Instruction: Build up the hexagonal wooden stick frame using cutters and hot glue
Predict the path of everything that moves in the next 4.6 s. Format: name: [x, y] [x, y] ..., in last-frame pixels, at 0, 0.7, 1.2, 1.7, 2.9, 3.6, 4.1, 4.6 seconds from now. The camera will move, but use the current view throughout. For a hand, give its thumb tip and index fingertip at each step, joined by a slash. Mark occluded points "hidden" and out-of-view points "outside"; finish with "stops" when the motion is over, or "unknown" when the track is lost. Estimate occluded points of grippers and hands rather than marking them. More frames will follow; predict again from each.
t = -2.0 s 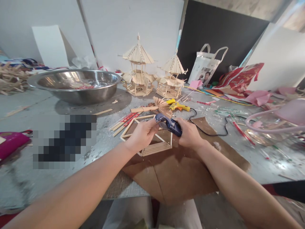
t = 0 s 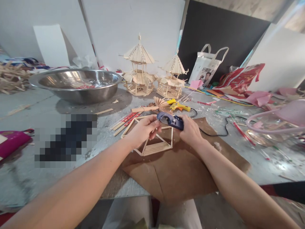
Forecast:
blue-handled cutters: [175, 122] [191, 116] [191, 115] [186, 116] [173, 123] stops
short wooden stick: [159, 122] [165, 130] [161, 126] [157, 121] stops
left hand: [161, 121]/[160, 125] [168, 133]/[169, 130] [167, 139]/[166, 139] [161, 122]/[160, 128] [163, 122]/[162, 125] [162, 122]/[161, 128] stops
right hand: [177, 128]/[176, 118] [188, 115]/[184, 115] [189, 116]/[178, 114] [181, 123]/[183, 111] [176, 131]/[175, 119] [176, 131]/[174, 121] [176, 132]/[174, 122] [177, 132]/[176, 124]

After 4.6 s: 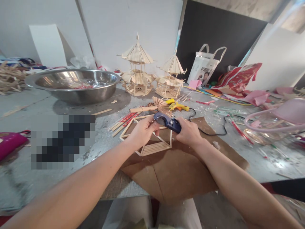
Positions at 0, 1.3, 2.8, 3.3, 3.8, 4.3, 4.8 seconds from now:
blue-handled cutters: [172, 124] [170, 124] [170, 124] [170, 124] [169, 123] [172, 122] [175, 119]
left hand: [161, 122]/[159, 129] [161, 124]/[159, 130] [162, 123]/[160, 129] [161, 123]/[160, 127] [161, 124]/[160, 127] [163, 124]/[164, 127] [160, 121]/[158, 122]
right hand: [175, 131]/[175, 124] [174, 132]/[172, 121] [174, 131]/[174, 122] [174, 131]/[174, 124] [174, 132]/[173, 121] [175, 130]/[175, 122] [175, 127]/[176, 115]

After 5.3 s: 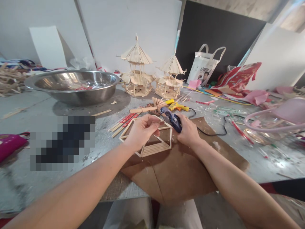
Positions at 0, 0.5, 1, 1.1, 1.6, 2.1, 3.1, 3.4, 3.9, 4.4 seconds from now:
blue-handled cutters: [174, 121] [180, 120] [179, 122] [178, 123] [178, 118] [172, 121] [173, 122] [172, 121] [172, 122] [179, 116]
short wooden stick: [161, 123] [162, 127] [164, 128] [164, 128] [161, 121] [160, 123] [159, 125] [159, 124] [160, 123] [160, 131]
left hand: [161, 125]/[159, 122] [163, 130]/[163, 128] [163, 131]/[167, 127] [163, 133]/[166, 130] [162, 125]/[161, 128] [163, 126]/[162, 127] [163, 126]/[162, 129] [163, 126]/[161, 128] [162, 125]/[160, 129] [161, 134]/[160, 135]
right hand: [174, 128]/[174, 116] [174, 127]/[174, 121] [173, 129]/[171, 123] [173, 130]/[171, 125] [177, 125]/[178, 113] [175, 129]/[175, 116] [176, 130]/[176, 121] [176, 130]/[176, 123] [175, 129]/[175, 121] [179, 123]/[181, 112]

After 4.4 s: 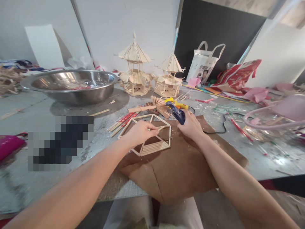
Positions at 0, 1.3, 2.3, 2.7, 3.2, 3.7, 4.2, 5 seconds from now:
blue-handled cutters: [178, 114] [180, 123] stops
short wooden stick: [159, 130] [156, 140] stops
left hand: [160, 133]/[159, 134] [155, 140]/[155, 141] [156, 144]/[155, 146] stops
right hand: [178, 122]/[180, 111] [175, 128]/[185, 123] stops

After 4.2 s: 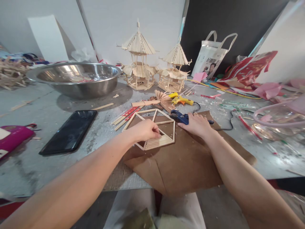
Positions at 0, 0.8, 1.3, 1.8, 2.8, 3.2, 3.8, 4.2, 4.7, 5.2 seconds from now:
yellow hot glue gun: [182, 100] [182, 100] [182, 100] [182, 100] [182, 100] [178, 100] [184, 96] [185, 93] [195, 94] [183, 102]
short wooden stick: [160, 135] [160, 136] [160, 136] [159, 136] [157, 129] [155, 122] [155, 122] [155, 122] [153, 119] [149, 117]
left hand: [160, 137]/[158, 138] [161, 138]/[158, 138] [160, 138]/[157, 138] [160, 138]/[157, 138] [162, 127]/[158, 131] [160, 119]/[157, 124] [160, 120]/[155, 123] [159, 120]/[155, 124] [158, 117]/[154, 122] [155, 113]/[151, 115]
right hand: [179, 124]/[188, 118] [178, 124]/[188, 118] [178, 124]/[188, 118] [177, 124]/[186, 117] [182, 103]/[183, 101] [184, 103]/[184, 103] [190, 102]/[190, 98] [190, 99]/[192, 92] [188, 104]/[191, 102] [174, 112]/[175, 112]

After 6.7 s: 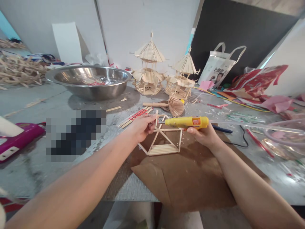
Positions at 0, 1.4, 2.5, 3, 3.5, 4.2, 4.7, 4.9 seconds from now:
yellow hot glue gun: [189, 122] [188, 121] [195, 113] [190, 120] [186, 123] [185, 126] [180, 130] [179, 131]
short wooden stick: [157, 119] [158, 118] [163, 119] [158, 117] [158, 117] [161, 122] [162, 125] [162, 125]
left hand: [159, 116]/[155, 120] [160, 116]/[158, 119] [167, 119]/[163, 123] [160, 116]/[158, 118] [159, 115]/[159, 117] [164, 121]/[161, 125] [165, 125]/[163, 128] [165, 126]/[163, 129]
right hand: [186, 130]/[180, 126] [185, 129]/[185, 127] [194, 115]/[191, 123] [187, 127]/[187, 128] [184, 131]/[180, 128] [188, 126]/[190, 134] [181, 130]/[182, 136] [181, 130]/[181, 136]

